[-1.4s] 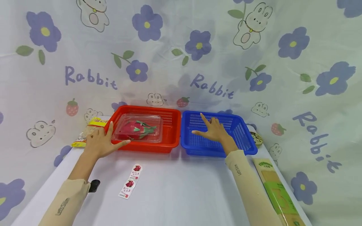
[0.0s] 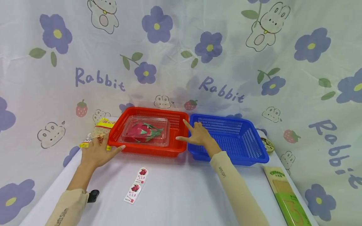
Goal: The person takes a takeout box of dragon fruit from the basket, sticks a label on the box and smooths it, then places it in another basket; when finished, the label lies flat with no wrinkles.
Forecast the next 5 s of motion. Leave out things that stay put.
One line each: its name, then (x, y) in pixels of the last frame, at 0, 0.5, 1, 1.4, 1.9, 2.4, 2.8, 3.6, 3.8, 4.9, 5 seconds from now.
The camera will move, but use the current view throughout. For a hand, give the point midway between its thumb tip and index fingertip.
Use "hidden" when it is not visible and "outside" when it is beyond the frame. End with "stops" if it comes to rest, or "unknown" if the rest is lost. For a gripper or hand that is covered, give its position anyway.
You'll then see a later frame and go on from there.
clear plastic box of dragon fruit: (145, 131) (145, 131) (145, 131) (145, 131) (144, 130) (143, 129) (142, 127) (147, 128) (148, 127) (157, 125) (158, 126)
left hand: (109, 142) (109, 141) (109, 141) (109, 142) (109, 143) (109, 142) (110, 143) (108, 143) (107, 142) (130, 128) (131, 128)
right hand: (178, 129) (168, 129) (160, 131) (159, 133) (157, 135) (156, 132) (155, 128) (162, 124) (165, 124) (179, 122) (180, 123)

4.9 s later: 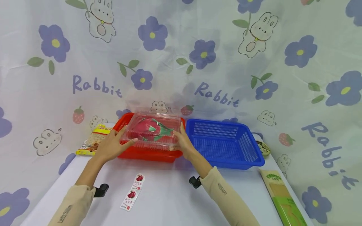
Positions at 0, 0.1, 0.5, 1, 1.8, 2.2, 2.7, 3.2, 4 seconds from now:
clear plastic box of dragon fruit: (153, 130) (155, 131) (157, 133) (163, 142) (170, 160) (172, 164) (173, 171) (173, 174) (175, 178)
left hand: (126, 133) (127, 133) (132, 134) (138, 144) (145, 163) (146, 168) (148, 176) (148, 179) (150, 184)
right hand: (174, 127) (176, 128) (180, 131) (186, 139) (196, 159) (197, 163) (198, 169) (198, 172) (200, 176)

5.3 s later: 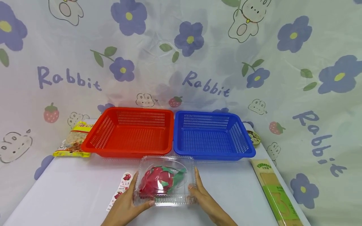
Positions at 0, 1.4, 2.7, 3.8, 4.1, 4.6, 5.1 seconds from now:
white dragon fruit label: (126, 180) (126, 180) (153, 168) (162, 195) stops
backing strip with dragon fruit stickers: (117, 197) (117, 197) (144, 196) (153, 209) (152, 210) (152, 207) (153, 211)
left hand: (142, 187) (112, 201) (150, 192) (164, 206) (165, 206) (165, 201) (166, 201)
right hand: (190, 176) (203, 174) (168, 179) (156, 195) (156, 196) (158, 197) (160, 197)

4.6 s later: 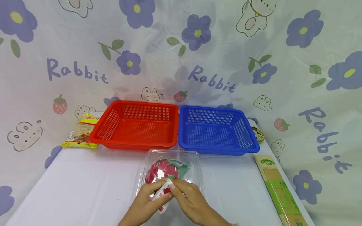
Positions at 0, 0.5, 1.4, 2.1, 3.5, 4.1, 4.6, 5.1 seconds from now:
white dragon fruit label: (168, 184) (168, 186) (169, 187) (184, 171) (174, 169) stops
backing strip with dragon fruit stickers: (162, 194) (163, 197) (163, 198) (162, 200) (126, 186) (129, 191) (128, 189) (128, 187)
left hand: (170, 192) (171, 192) (171, 197) (164, 197) (124, 181) (119, 186) (158, 167) (166, 170)
right hand: (163, 188) (166, 188) (164, 188) (182, 168) (168, 173) (171, 167) stops

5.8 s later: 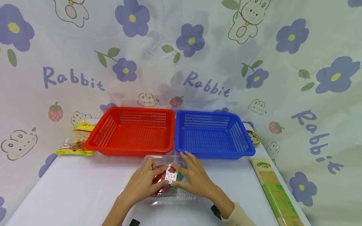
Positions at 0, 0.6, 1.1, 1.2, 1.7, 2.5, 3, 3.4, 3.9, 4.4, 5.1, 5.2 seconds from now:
clear plastic box of dragon fruit: (167, 179) (167, 179) (168, 179) (169, 179) (169, 178) (169, 181) (169, 180) (171, 177) (176, 170) (181, 165) (188, 157) (189, 156)
white dragon fruit label: (171, 175) (171, 174) (171, 174) (171, 174) (171, 174) (172, 177) (173, 175) (174, 171) (180, 164) (186, 159) (192, 152) (193, 150)
left hand: (163, 177) (140, 178) (140, 185) (141, 186) (145, 187) (144, 193) (143, 191) (144, 186) (150, 181) (154, 175) (161, 167) (162, 164)
right hand: (168, 176) (191, 180) (192, 184) (192, 185) (189, 186) (191, 187) (197, 183) (199, 177) (207, 168) (212, 163) (218, 157) (219, 155)

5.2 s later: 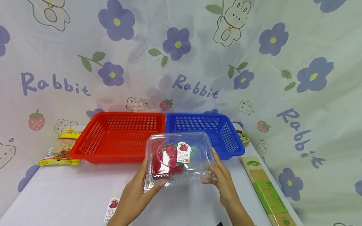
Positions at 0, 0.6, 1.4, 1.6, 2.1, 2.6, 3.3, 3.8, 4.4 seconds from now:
clear plastic box of dragon fruit: (179, 159) (185, 146) (189, 139) (191, 137) (192, 136) (192, 135) stops
white dragon fruit label: (183, 153) (189, 140) (192, 134) (193, 132) (195, 131) stops
left hand: (152, 168) (158, 152) (163, 144) (165, 142) (167, 140) (167, 138) (168, 138) (168, 138) (166, 146)
right hand: (209, 156) (213, 146) (215, 140) (216, 138) (217, 137) (216, 136) stops

